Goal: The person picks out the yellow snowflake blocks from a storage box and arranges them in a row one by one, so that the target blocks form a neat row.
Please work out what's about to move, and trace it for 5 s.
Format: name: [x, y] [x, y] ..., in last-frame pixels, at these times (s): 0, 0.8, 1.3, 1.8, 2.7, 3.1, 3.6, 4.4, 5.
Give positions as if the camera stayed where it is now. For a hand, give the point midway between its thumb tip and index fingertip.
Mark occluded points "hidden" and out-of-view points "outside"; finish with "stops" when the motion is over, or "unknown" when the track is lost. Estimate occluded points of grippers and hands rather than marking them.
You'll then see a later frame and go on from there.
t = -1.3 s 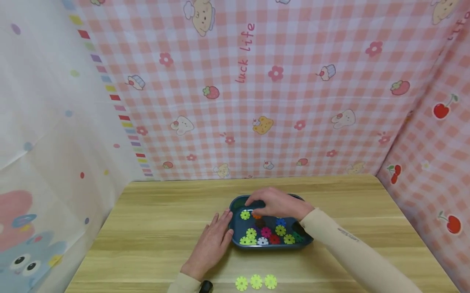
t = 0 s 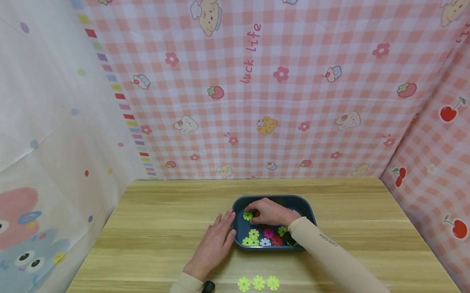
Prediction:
yellow snowflake block: [248, 216] [249, 220] [249, 221] [249, 221] [252, 214] [255, 211] [259, 211] [270, 224] [281, 238]
right hand: [245, 214] [245, 217] [246, 218] [246, 219] [248, 211] [252, 208] [256, 209] [265, 221] [275, 235]

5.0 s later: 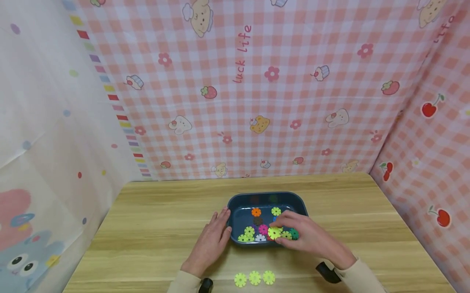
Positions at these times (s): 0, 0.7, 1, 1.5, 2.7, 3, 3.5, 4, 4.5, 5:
yellow snowflake block: [275, 233] [282, 255] [283, 262] [283, 271] [283, 276] stops
right hand: [269, 230] [277, 252] [277, 259] [277, 268] [276, 272] [276, 271] [273, 249] [256, 227] [250, 224] [247, 227]

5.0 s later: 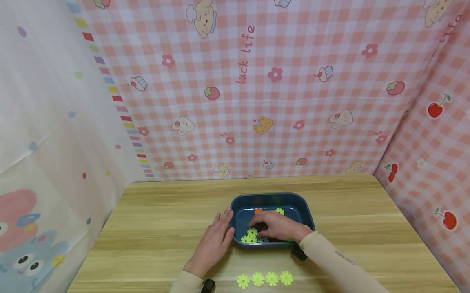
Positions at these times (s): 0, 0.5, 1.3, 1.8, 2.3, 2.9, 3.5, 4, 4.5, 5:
yellow snowflake block: [253, 233] [252, 232] [252, 230] [257, 225] [266, 228] [282, 237] [293, 249] [299, 263] [301, 273] [301, 277]
right hand: [250, 228] [250, 228] [249, 227] [254, 223] [262, 225] [277, 234] [288, 246] [293, 260] [292, 268] [293, 271]

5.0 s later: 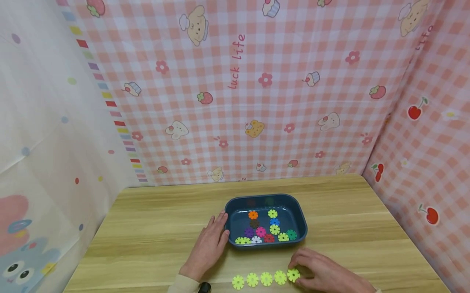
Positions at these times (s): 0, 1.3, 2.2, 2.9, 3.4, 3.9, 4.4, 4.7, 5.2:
right hand: [286, 270] [286, 271] [268, 232] [246, 228] [241, 229] [236, 234] stops

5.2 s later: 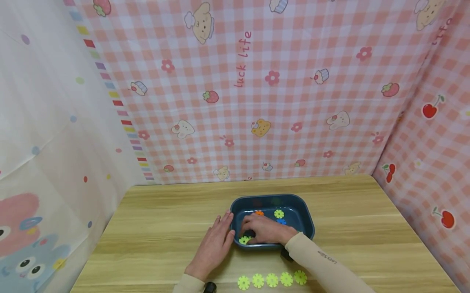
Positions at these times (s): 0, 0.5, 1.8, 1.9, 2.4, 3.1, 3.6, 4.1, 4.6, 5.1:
yellow snowflake block: [244, 240] [245, 238] [246, 232] [247, 231] [250, 230] [262, 233] [274, 238] [290, 243] [307, 253] [314, 262]
right hand: [242, 237] [243, 234] [243, 229] [243, 228] [247, 227] [257, 229] [268, 235] [284, 240] [300, 250] [306, 257]

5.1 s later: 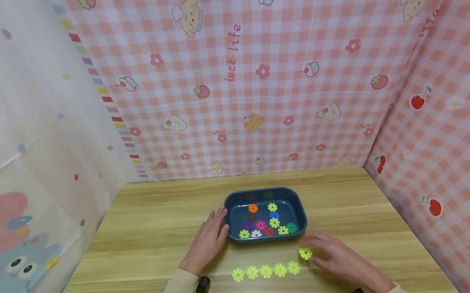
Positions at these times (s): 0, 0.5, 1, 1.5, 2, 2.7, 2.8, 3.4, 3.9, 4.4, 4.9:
yellow snowflake block: [305, 253] [305, 263] stops
right hand: [298, 249] [297, 257] [299, 260] [299, 254] [292, 233] [266, 222] [263, 221] [247, 220] [242, 224] [240, 228] [240, 231]

